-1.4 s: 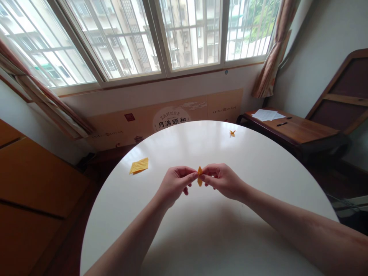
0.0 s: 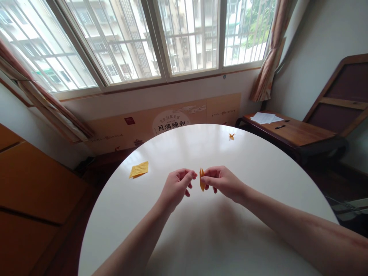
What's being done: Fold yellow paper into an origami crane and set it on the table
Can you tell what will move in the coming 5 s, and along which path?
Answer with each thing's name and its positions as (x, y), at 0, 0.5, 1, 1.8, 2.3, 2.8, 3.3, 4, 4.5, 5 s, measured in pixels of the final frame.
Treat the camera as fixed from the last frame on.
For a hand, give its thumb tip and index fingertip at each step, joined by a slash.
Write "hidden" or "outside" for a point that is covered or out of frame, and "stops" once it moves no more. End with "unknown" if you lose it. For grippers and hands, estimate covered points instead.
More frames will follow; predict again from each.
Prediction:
small yellow origami piece: (202, 179) (201, 177) (199, 180) (200, 180) (202, 176) (202, 175) (201, 176) (201, 175) (200, 173) (199, 173)
left hand: (197, 172)/(198, 179) (201, 178)/(200, 181) (199, 180)/(200, 182) (198, 177)/(198, 180) (182, 166)/(185, 171) (181, 168)/(185, 170) (182, 169)/(186, 171) (200, 180)/(201, 182) (199, 180)/(200, 181) (195, 180)/(199, 182)
right hand: (201, 180)/(199, 183) (199, 178)/(199, 182) (197, 185)/(198, 188) (200, 183)/(202, 186) (202, 179)/(203, 182) (201, 179)/(204, 182) (202, 179)/(205, 182) (200, 178)/(203, 184) (199, 177)/(199, 178) (199, 178)/(196, 176)

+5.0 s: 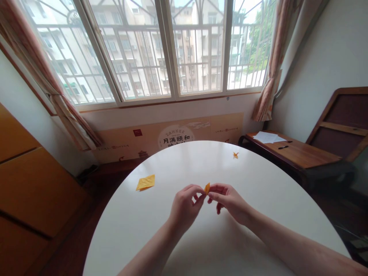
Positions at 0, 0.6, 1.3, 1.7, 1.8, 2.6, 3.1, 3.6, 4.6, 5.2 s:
left hand: (203, 196)/(207, 198) (205, 193)/(207, 192) (205, 193)/(204, 196) (208, 191)/(206, 197) (209, 192)/(207, 198) (210, 193)/(206, 199) stops
right hand: (208, 195)/(205, 193) (207, 194)/(205, 194) (207, 194)/(205, 194) (209, 192)/(206, 194) (210, 192)/(206, 195) (210, 193)/(206, 195) (209, 196)/(205, 195) (212, 197)/(204, 191) (211, 197)/(205, 188) (210, 196)/(205, 184)

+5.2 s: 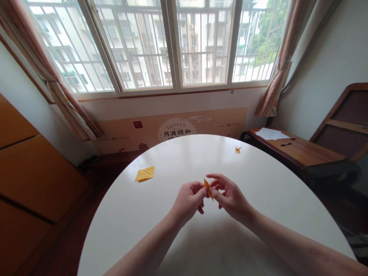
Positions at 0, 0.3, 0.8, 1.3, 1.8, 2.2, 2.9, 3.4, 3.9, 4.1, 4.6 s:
right hand: (210, 189)/(206, 178) (211, 188)/(207, 176) (210, 188)/(210, 182) (210, 187)/(211, 187) (210, 188)/(209, 188) (210, 189)/(208, 189) (210, 189)/(207, 184) (210, 189)/(210, 184) (210, 189)/(212, 187) (210, 189)/(210, 188) (211, 191)/(213, 193)

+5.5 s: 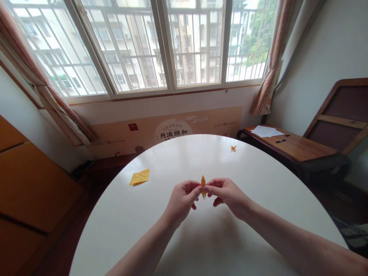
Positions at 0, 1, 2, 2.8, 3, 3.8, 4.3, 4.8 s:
left hand: (205, 187)/(205, 190) (200, 186)/(204, 184) (200, 188)/(201, 188) (205, 187)/(201, 180) (208, 186)/(206, 184) (206, 187)/(205, 188) stops
right hand: (203, 187)/(205, 192) (206, 188)/(201, 184) (204, 190)/(200, 186) (208, 189)/(205, 188) stops

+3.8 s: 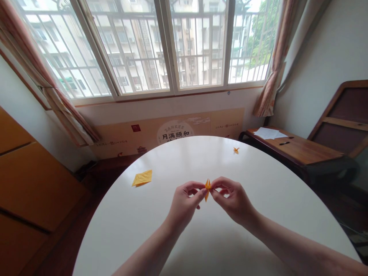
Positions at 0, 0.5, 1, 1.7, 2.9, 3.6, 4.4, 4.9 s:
left hand: (209, 190)/(208, 190) (209, 189)/(207, 192) (210, 190)/(208, 192) (210, 189)/(208, 193) (208, 193)/(208, 191) (206, 193)/(208, 191) (201, 190)/(209, 189) (201, 192)/(210, 188)
right hand: (212, 192)/(209, 192) (212, 192)/(209, 193) (209, 189)/(209, 191) (209, 189)/(210, 187) (209, 186)/(207, 190) (208, 186)/(211, 187) (209, 185)/(205, 186) (209, 186)/(206, 183)

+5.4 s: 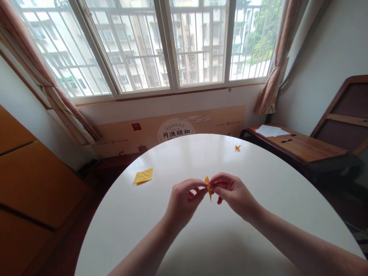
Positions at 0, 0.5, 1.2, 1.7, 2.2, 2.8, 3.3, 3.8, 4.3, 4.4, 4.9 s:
right hand: (210, 187)/(210, 186) (208, 192)/(207, 190) (208, 189)/(208, 193) (212, 190)/(210, 190) (207, 187)/(206, 186) (207, 188)/(206, 190) (207, 190)/(206, 192) stops

